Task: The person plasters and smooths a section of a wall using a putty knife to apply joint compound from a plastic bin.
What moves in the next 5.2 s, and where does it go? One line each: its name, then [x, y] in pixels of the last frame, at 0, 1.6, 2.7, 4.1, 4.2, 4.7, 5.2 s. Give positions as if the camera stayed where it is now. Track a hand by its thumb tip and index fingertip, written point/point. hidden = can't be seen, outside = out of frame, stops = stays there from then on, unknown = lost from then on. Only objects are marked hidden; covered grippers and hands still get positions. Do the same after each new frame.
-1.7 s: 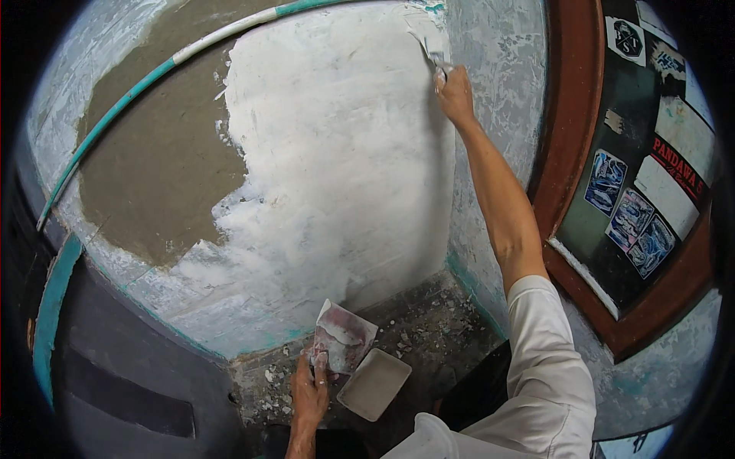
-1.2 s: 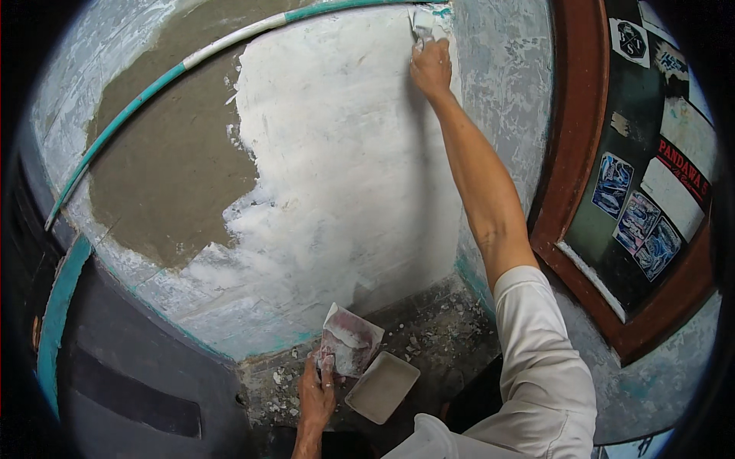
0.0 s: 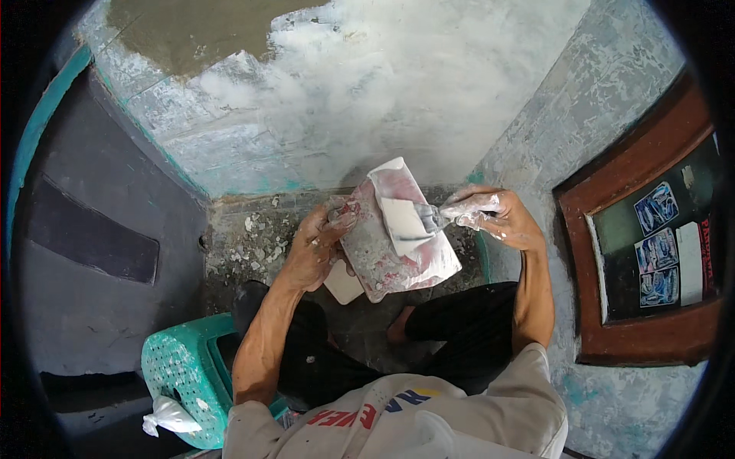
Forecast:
small metal putty knife: [434, 217] [439, 177] [583, 7] [392, 249] [379, 259] [384, 263] [390, 268]
wide red-and-white plastic scraper: [393, 233] [373, 190] [356, 207] [310, 158] [306, 162] [366, 164] [594, 12]
left hand: [346, 217]/[353, 201] [348, 232]/[362, 199] [331, 240]/[340, 210] [284, 194]/[273, 180] [293, 197]/[281, 183] [344, 211]/[343, 196] [344, 212]/[339, 197]
right hand: [464, 221]/[452, 210] [460, 203]/[457, 188] [577, 14]/[587, 14] [394, 255]/[393, 243] [383, 265]/[381, 247] [365, 205]/[367, 201] [589, 27]/[594, 32]

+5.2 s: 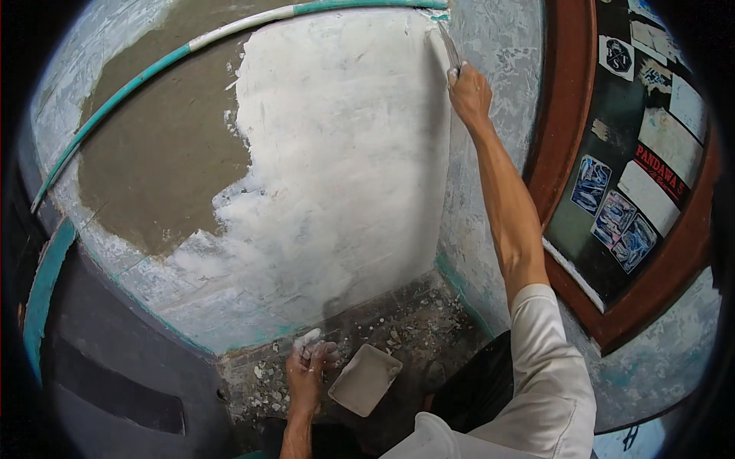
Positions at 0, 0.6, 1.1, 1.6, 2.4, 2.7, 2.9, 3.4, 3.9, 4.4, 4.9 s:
wide red-and-white plastic scraper: [449, 52] [434, 35] [367, 26] [288, 132] [313, 152] [355, 48] [353, 30] [368, 105] [375, 22] [276, 118] [332, 133]
left hand: [322, 345]/[316, 334] [326, 349]/[322, 338] [324, 354]/[319, 341] [316, 356]/[311, 342] [327, 354]/[320, 339] [322, 354]/[316, 340] stops
right hand: [452, 72]/[459, 71] [430, 55]/[435, 54] [363, 46]/[368, 45] [311, 141]/[303, 123] [346, 159]/[337, 146] [378, 70]/[360, 45] [375, 49]/[358, 26] [391, 113]/[375, 92] [366, 47]/[375, 45] [305, 127]/[304, 113] [355, 143]/[342, 126]

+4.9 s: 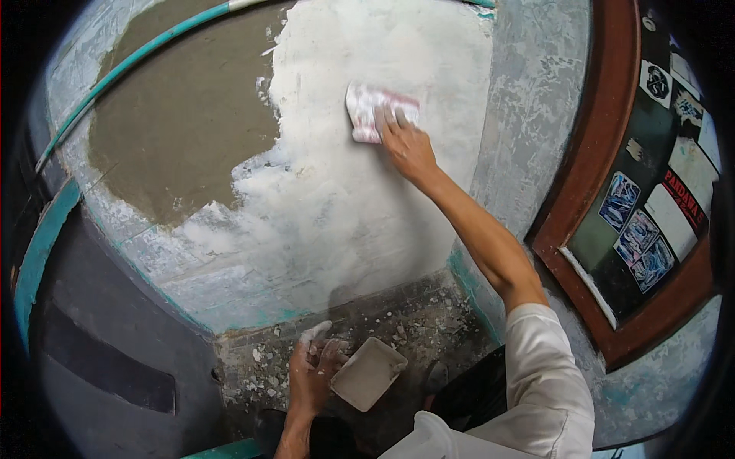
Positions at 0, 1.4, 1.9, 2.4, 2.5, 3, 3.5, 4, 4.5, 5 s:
wide red-and-white plastic scraper: [379, 114] [343, 152] [344, 151] [344, 86] [348, 165] [459, 76] [481, 78] [480, 29] [495, 57] [480, 31]
left hand: [340, 344]/[332, 327] [349, 346]/[341, 328] [337, 352]/[331, 333] [333, 349]/[326, 330] [338, 349]/[332, 330] [347, 342]/[340, 324] stops
right hand: [401, 128]/[391, 108] [374, 164]/[358, 145] [362, 169]/[342, 149] [363, 114]/[346, 89] [372, 180]/[350, 161] [435, 104]/[443, 96] [481, 101]/[484, 81] [488, 53]/[485, 44] [485, 77]/[489, 75] [474, 52]/[478, 53]

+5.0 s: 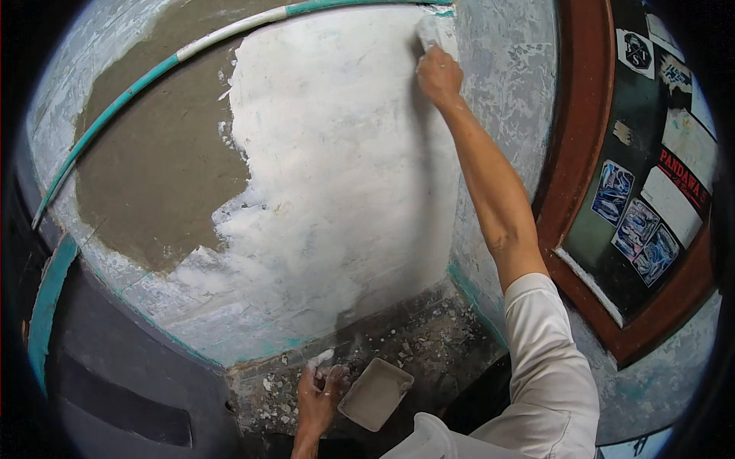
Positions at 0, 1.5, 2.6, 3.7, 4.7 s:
wide red-and-white plastic scraper: [428, 34] [342, 40] [462, 55] [448, 64] [384, 46]
right hand: [426, 59]/[431, 58] [364, 66]/[369, 61] [456, 69]/[462, 71] [452, 81]/[459, 80] [399, 72]/[404, 62]

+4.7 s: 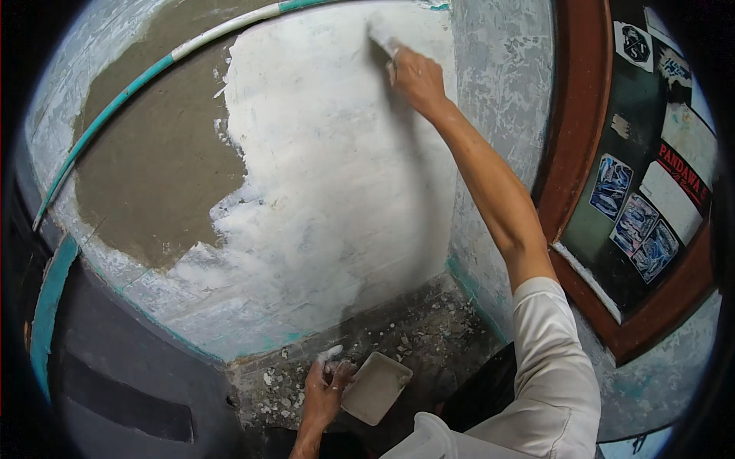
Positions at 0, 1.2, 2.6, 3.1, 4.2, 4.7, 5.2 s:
wide red-and-white plastic scraper: [385, 39] [462, 53] [454, 46] [468, 56] [415, 50] [403, 92] [454, 97]
right hand: [400, 65]/[405, 55] [455, 69]/[465, 70] [454, 62]/[462, 66] [458, 73]/[464, 74] [423, 78]/[422, 62] [419, 118]/[411, 99] [445, 116]/[452, 117]

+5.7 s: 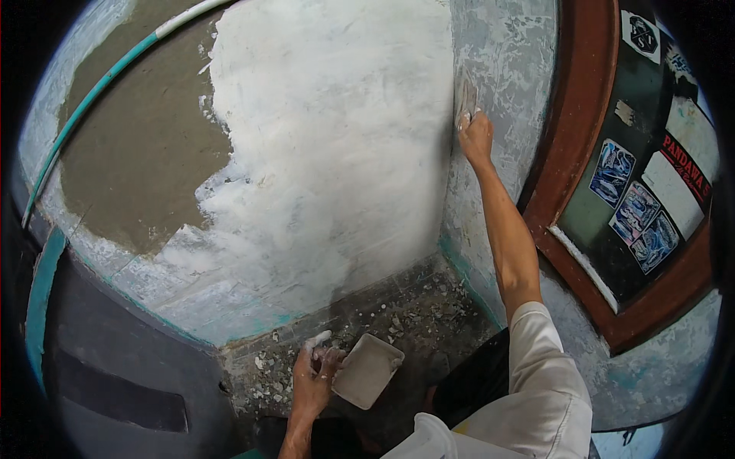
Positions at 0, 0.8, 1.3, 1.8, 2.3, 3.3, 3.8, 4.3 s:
wide red-and-white plastic scraper: [465, 98] [459, 67] [470, 144] [397, 147] [458, 132] [462, 166] [450, 159] [455, 178]
left hand: [335, 352]/[329, 337] [342, 350]/[335, 335] [339, 353]/[332, 340] [339, 353]/[331, 338] [346, 354]/[339, 339] stops
right hand: [464, 112]/[468, 115] [454, 84]/[459, 84] [466, 156]/[470, 158] [420, 163]/[424, 164] [447, 153]/[451, 157] [452, 181]/[454, 184] [438, 181]/[442, 183] [450, 193]/[451, 196]

